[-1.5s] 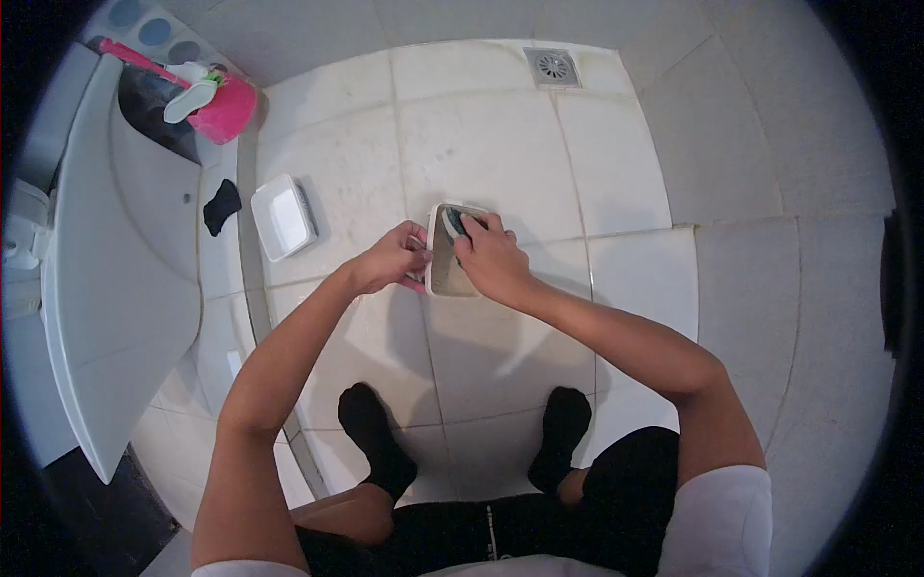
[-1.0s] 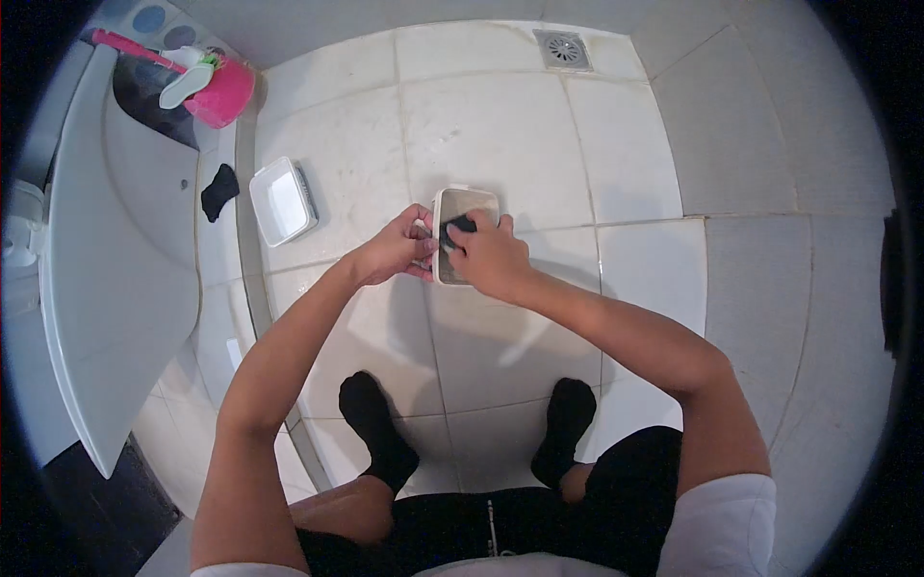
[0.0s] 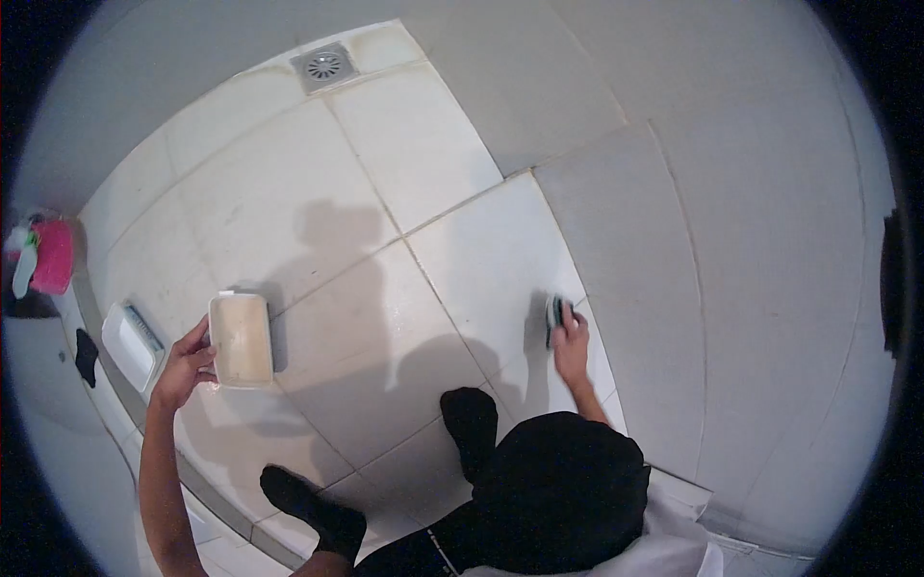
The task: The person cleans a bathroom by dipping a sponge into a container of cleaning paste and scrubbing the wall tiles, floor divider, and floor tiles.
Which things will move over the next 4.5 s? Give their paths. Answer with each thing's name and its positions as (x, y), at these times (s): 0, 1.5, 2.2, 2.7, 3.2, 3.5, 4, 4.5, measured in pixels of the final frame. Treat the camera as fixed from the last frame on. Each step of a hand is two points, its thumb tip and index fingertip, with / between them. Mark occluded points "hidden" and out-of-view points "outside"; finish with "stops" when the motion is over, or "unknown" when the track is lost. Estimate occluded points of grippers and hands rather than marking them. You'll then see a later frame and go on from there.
green and white scouring sponge: (557, 319) (715, 251) (812, 229) (826, 195) (864, 212) hidden hidden hidden
left hand: (215, 350)/(212, 314) (200, 387)/(179, 341) (205, 369)/(193, 340) (207, 375)/(176, 337) (204, 380)/(180, 343) (202, 374)/(177, 342) (204, 380)/(179, 349) (204, 368)/(180, 344)
right hand: (554, 328)/(566, 299) (709, 269)/(707, 236) (799, 250)/(810, 217) (810, 218)/(821, 187) (845, 227)/(865, 199) unknown

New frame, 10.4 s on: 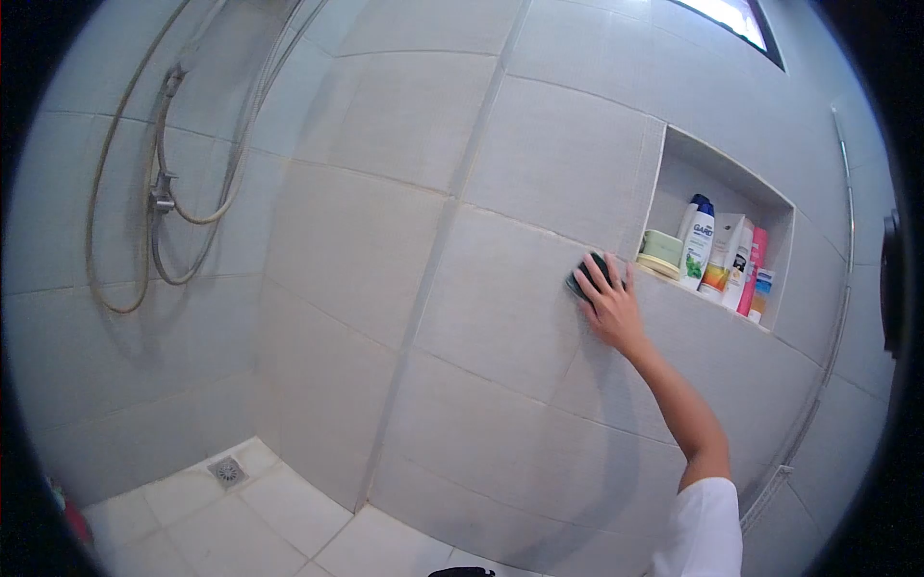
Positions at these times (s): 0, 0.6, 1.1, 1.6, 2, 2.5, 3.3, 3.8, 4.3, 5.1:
green and white scouring sponge: hidden hidden (550, 237) (443, 348) (511, 301) (544, 330) (496, 397) (482, 394) (458, 420) (396, 488)

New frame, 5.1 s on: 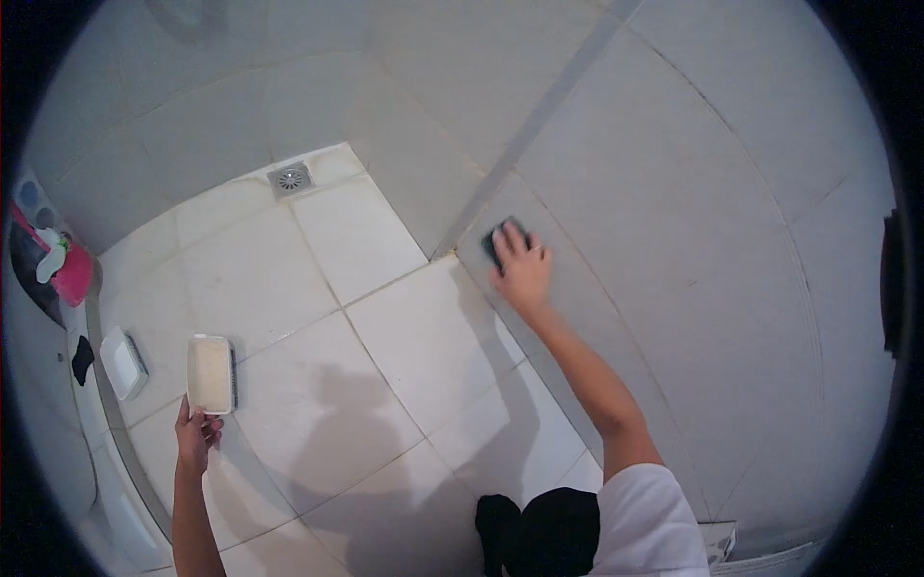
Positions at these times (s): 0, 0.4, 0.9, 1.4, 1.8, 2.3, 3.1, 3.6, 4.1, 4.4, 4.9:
green and white scouring sponge: (505, 242) (470, 206) (437, 122) (493, 206) (443, 218) (433, 178) (437, 306) (373, 347) (352, 342) (341, 355) (346, 395)
white rectangular tub of cleaning paste: (211, 375) (210, 375) (211, 375) (212, 375) (211, 377) (211, 376) (229, 373) (322, 364) (333, 372) (340, 375) (350, 383)
left hand: (199, 406)/(192, 391) (199, 405)/(192, 393) (198, 408)/(192, 393) (199, 408)/(192, 392) (201, 411)/(194, 395) (201, 409)/(196, 393) (214, 406)/(207, 383) (290, 392)/(288, 360) (313, 402)/(306, 372) (319, 403)/(311, 374) (323, 408)/(316, 380)
right hand: (501, 261)/(501, 231) (456, 221)/(451, 198) (444, 150)/(437, 122) (470, 231)/(471, 201) (448, 240)/(441, 220) (430, 210)/(428, 189) (451, 302)/(435, 283) (392, 363)/(374, 341) (355, 328)/(365, 332) (337, 346)/(347, 349) (360, 399)/(349, 386)

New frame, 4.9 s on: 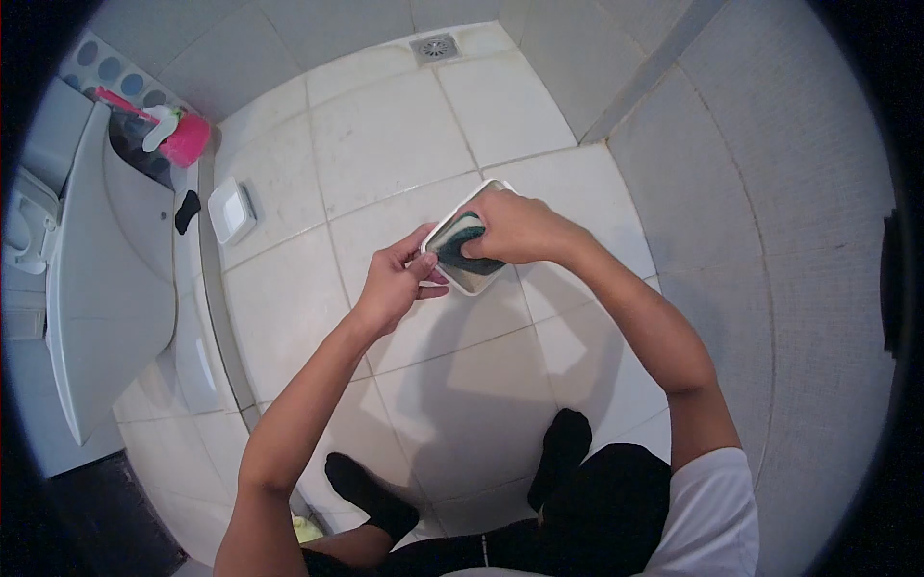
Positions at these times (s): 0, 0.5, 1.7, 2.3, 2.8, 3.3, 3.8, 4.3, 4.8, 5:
green and white scouring sponge: (463, 244) (472, 265) (667, 67) (655, 85) (665, 75) (634, 115) (651, 83) (616, 120) (695, 58) (631, 117)
white rectangular tub of cleaning paste: (471, 237) (460, 248) (436, 286) stops
left hand: (434, 255)/(434, 227) (419, 264)/(423, 238) (393, 254)/(356, 224) stops
right hand: (477, 250)/(468, 236) (494, 282)/(471, 275) (652, 69)/(677, 55) (660, 84)/(678, 73) (674, 71)/(688, 57) (637, 113)/(647, 108) (644, 94)/(658, 64) (617, 113)/(637, 99) (665, 83)/(683, 47) (624, 139)/(623, 102)

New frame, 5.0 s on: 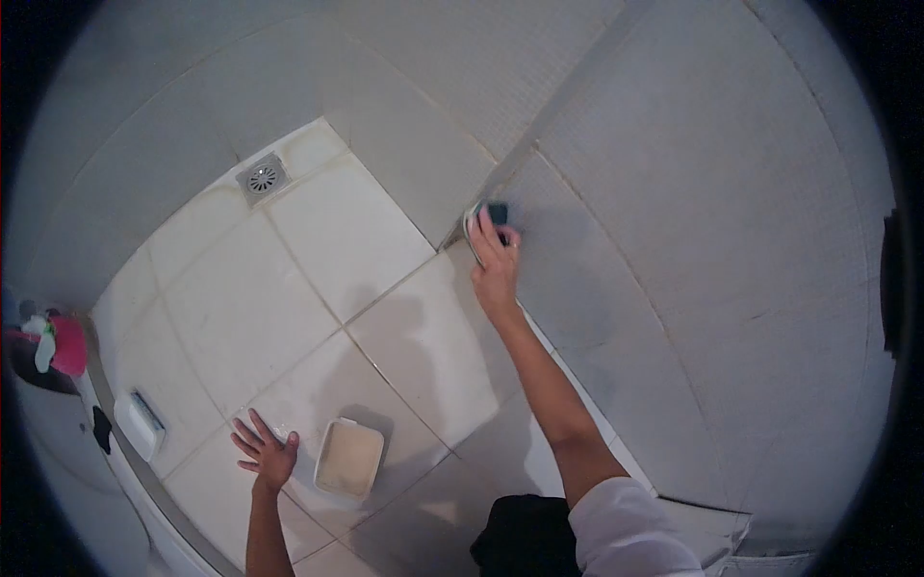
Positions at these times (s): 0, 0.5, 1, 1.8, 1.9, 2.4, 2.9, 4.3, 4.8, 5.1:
green and white scouring sponge: (487, 226) (584, 132) (649, 2) outside outside hidden (758, 3) (766, 11) hidden hidden
right hand: (484, 252)/(475, 214) (573, 180)/(562, 142) (650, 66)/outside outside (622, 11)/outside unknown

